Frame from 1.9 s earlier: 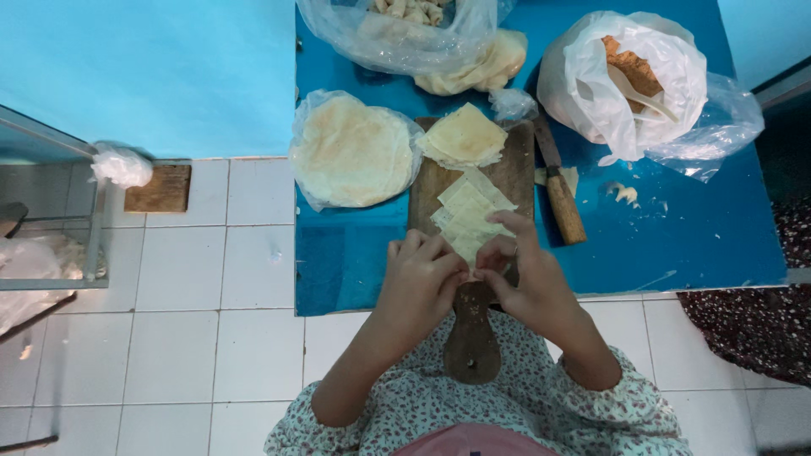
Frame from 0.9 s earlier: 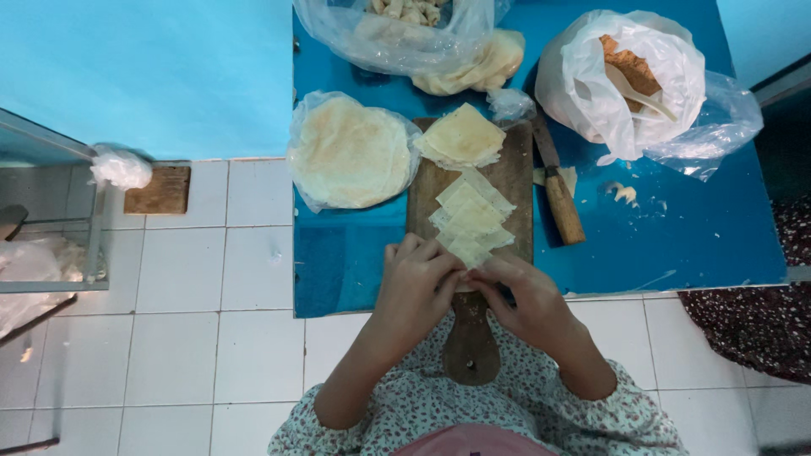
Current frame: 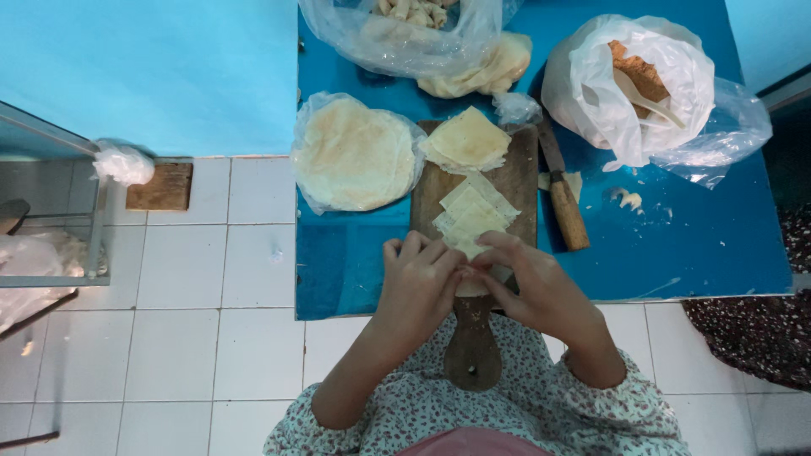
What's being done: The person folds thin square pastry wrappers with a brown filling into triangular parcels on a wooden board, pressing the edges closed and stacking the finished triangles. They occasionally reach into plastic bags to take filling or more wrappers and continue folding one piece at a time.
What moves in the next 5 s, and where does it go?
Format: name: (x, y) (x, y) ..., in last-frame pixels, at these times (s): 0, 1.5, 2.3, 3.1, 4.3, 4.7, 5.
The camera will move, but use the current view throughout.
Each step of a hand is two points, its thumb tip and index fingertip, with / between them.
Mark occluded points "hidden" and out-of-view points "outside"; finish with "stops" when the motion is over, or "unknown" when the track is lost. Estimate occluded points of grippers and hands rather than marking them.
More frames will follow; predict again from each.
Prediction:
white plastic spoon: (642, 99) (642, 99) (642, 99) (664, 102) (683, 95) (679, 86) (691, 92)
small rolled pastry wrapper: (468, 274) (431, 154) hidden hidden hidden hidden hidden
left hand: (461, 274)/(463, 264) (439, 157)/(440, 145) (450, 238)/(446, 215) (444, 247)/(433, 229) (436, 266)/(420, 254) (432, 264)/(425, 258) (436, 259)/(424, 249)
right hand: (480, 279)/(485, 240) (556, 203)/(603, 160) (630, 104)/(666, 70) (656, 90)/(695, 67) (659, 78)/(699, 60) (668, 73)/(711, 57) (686, 88)/(729, 71)

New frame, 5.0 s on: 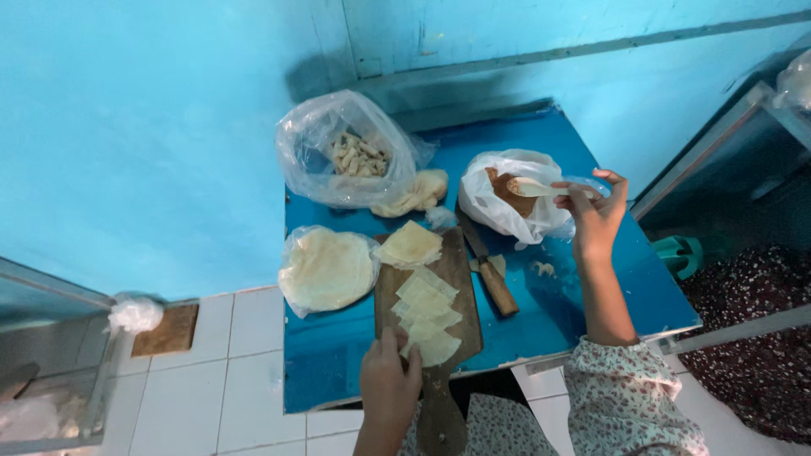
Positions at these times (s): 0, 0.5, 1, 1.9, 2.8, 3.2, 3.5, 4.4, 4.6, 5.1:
white plastic spoon: (540, 189) (471, 326) (463, 346) (524, 182) (549, 192) (551, 192) (554, 191) (553, 205) (513, 277) (470, 338)
left hand: (416, 348)/(404, 340) (412, 354)/(401, 335) (415, 357)/(404, 337) (397, 360)/(388, 341) (404, 358)/(393, 338) (404, 359)/(394, 340) (405, 358)/(394, 339) (408, 359)/(398, 338) (414, 356)/(401, 336) (416, 356)/(404, 334)
right hand: (573, 182)/(598, 168) (507, 308)/(522, 283) (500, 355)/(501, 345) (528, 179)/(541, 161) (572, 180)/(593, 166) (579, 177)/(602, 165) (581, 175)/(606, 163) (590, 194)/(620, 182) (552, 263)/(574, 245) (508, 342)/(527, 328)

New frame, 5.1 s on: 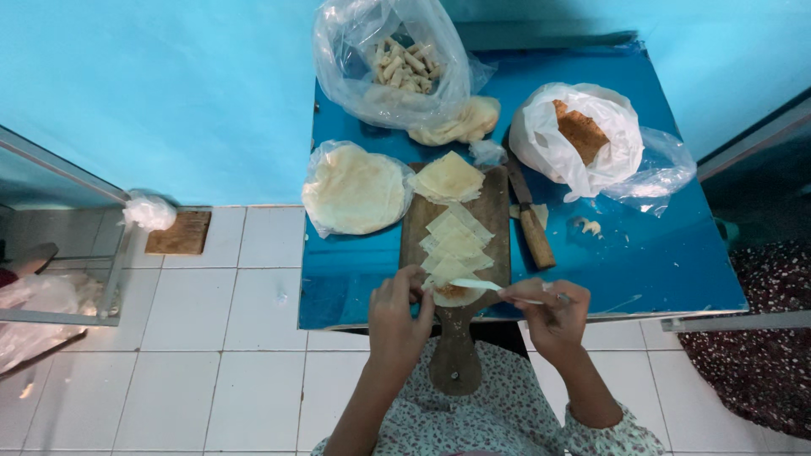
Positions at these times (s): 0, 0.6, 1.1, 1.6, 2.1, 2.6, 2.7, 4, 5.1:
white plastic spoon: (487, 285) (489, 271) (581, 146) stops
left hand: (429, 294)/(421, 271) (430, 296)/(422, 272) (441, 298)/(435, 279) (449, 301)/(450, 287) (451, 301)/(449, 287) (458, 300)/(454, 284) (459, 300)/(457, 284) (453, 315)/(452, 298) (451, 297)/(454, 288)
right hand: (523, 295)/(548, 285) (530, 291)/(554, 287) (586, 205)/(625, 180) (481, 295)/(500, 263) (474, 299)/(505, 260) (476, 296)/(504, 276) (475, 297)/(502, 279) (478, 314)/(497, 286) (473, 297)/(480, 257)

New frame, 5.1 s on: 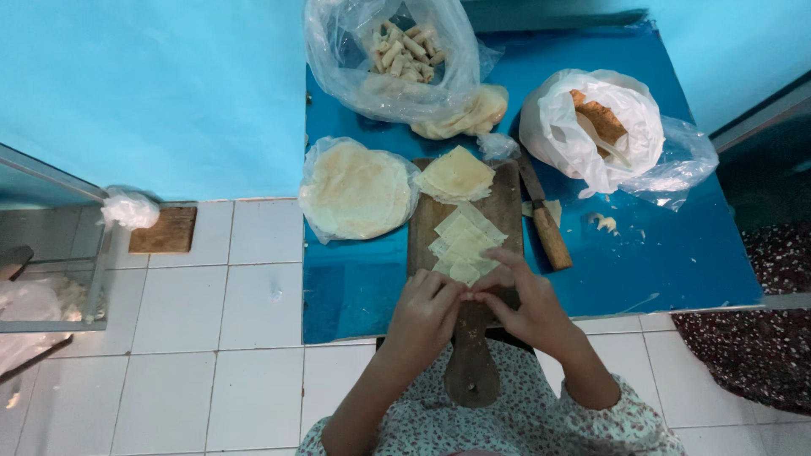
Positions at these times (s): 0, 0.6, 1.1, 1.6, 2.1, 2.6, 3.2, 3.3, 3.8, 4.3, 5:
thin pastry wrapper: (469, 295) (468, 293) (471, 286) (469, 286) (468, 283) (465, 274) (470, 274) (467, 277) (460, 278) hidden hidden
left hand: (459, 299)/(462, 290) (457, 309)/(460, 295) (452, 294)/(460, 285) (454, 287)/(458, 280) (453, 290)/(457, 284) (454, 275)/(459, 265) (454, 282)/(460, 269) (455, 281)/(464, 268) (445, 285)/(451, 269) (393, 116)/(389, 107) (439, 278)/(431, 254)
right hand: (480, 297)/(488, 256) (483, 301)/(481, 275) (481, 286)/(477, 235) (481, 294)/(480, 279) (478, 285)/(484, 248) (478, 280)/(476, 259) (482, 270)/(488, 251) (501, 266)/(508, 253) (479, 304)/(476, 282) (578, 226)/(598, 212) (596, 131)/(604, 110)

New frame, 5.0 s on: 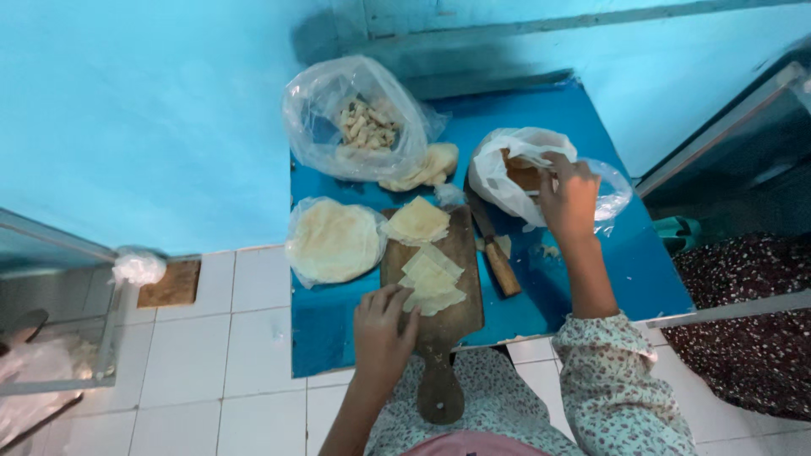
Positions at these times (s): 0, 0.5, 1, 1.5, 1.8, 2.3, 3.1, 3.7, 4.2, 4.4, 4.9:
white plastic spoon: (532, 177) (541, 169) (523, 230) (461, 292) (462, 295) (462, 306) (542, 167) (567, 180) (567, 176) (570, 177) (531, 250)
right hand: (543, 169)/(546, 152) (568, 166)/(552, 161) (569, 235)/(554, 228) (499, 302)/(485, 297) (503, 313)/(485, 309) (505, 319)/(488, 316) (566, 157)/(554, 155) (595, 170)/(581, 166) (599, 166)/(585, 164) (602, 166)/(588, 165) (579, 247)/(566, 247)

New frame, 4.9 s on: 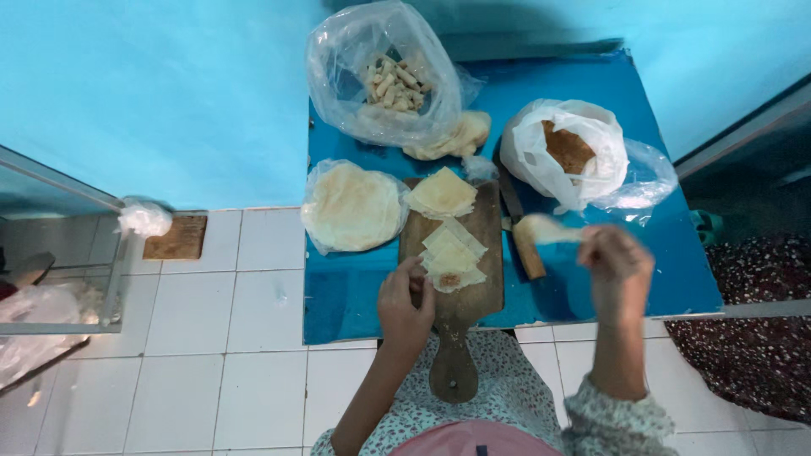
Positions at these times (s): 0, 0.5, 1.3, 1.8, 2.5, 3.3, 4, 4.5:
white plastic spoon: (555, 233) (484, 275) (600, 166) (570, 159) stops
left hand: (427, 280)/(419, 258) (427, 279)/(417, 257) (434, 279)/(425, 257) (451, 283)/(450, 259) (454, 284)/(453, 258) (454, 285)/(454, 258) (453, 292)/(453, 277) (451, 293)/(455, 278)
right hand: (604, 235)/(591, 234) (521, 288)/(510, 287) (620, 182)/(643, 168) (479, 284)/(489, 257) (483, 275)/(495, 239) (469, 283)/(481, 255) (464, 292)/(482, 269) (473, 294)/(476, 273)

